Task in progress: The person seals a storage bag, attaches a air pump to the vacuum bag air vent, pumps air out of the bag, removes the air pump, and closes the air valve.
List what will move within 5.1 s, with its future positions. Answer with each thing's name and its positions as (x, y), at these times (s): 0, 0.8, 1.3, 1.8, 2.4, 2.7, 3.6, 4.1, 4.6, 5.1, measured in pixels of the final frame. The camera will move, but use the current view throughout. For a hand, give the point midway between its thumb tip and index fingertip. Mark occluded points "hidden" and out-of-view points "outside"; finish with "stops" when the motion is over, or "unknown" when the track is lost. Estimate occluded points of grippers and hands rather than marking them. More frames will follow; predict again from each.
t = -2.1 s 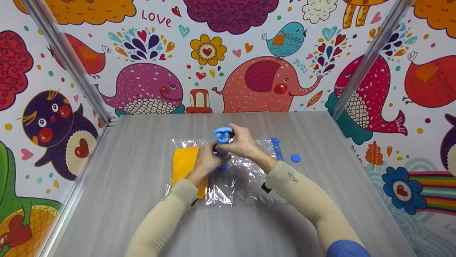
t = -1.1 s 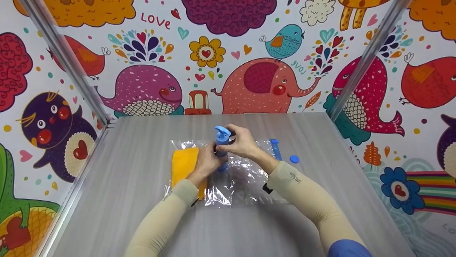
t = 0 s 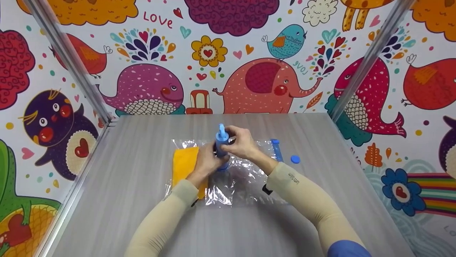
left hand: (225, 153) (225, 154) (224, 155) (225, 155) (225, 152) (226, 153) (225, 152) (217, 166) (214, 173) unknown

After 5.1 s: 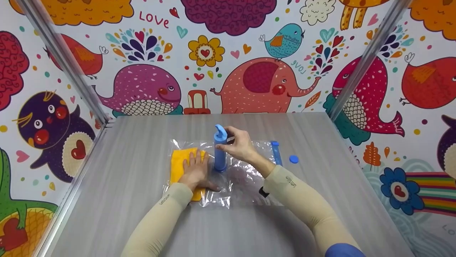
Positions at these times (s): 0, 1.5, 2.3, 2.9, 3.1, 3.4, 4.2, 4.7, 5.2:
right hand: (217, 143) (218, 141) (218, 142) (218, 138) (218, 133) (218, 129) (218, 133) (218, 118) (221, 95)

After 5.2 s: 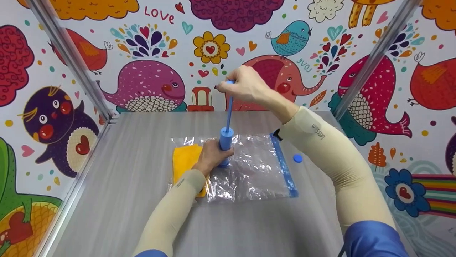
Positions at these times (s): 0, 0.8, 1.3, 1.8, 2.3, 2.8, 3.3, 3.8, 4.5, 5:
right hand: (227, 93) (224, 94) (226, 100) (223, 113) (226, 123) (223, 131) (222, 131) (220, 116) (222, 97) (227, 95)

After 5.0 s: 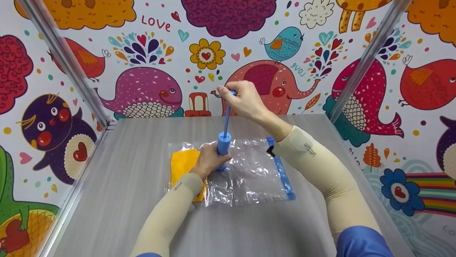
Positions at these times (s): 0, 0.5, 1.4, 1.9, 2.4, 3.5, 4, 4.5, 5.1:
right hand: (222, 99) (222, 104) (221, 130) (220, 136) (218, 136) (226, 110) (228, 100) (227, 98) (218, 100)

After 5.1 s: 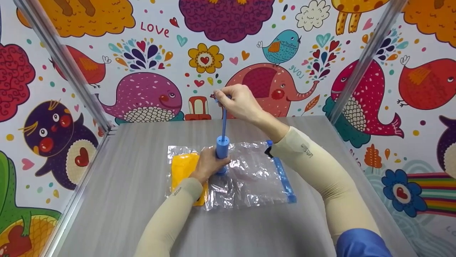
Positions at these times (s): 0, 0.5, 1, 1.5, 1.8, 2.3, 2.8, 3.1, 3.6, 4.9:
right hand: (217, 103) (214, 114) (214, 128) (215, 138) (216, 139) (215, 132) (217, 120) (219, 114) (221, 110) (215, 134)

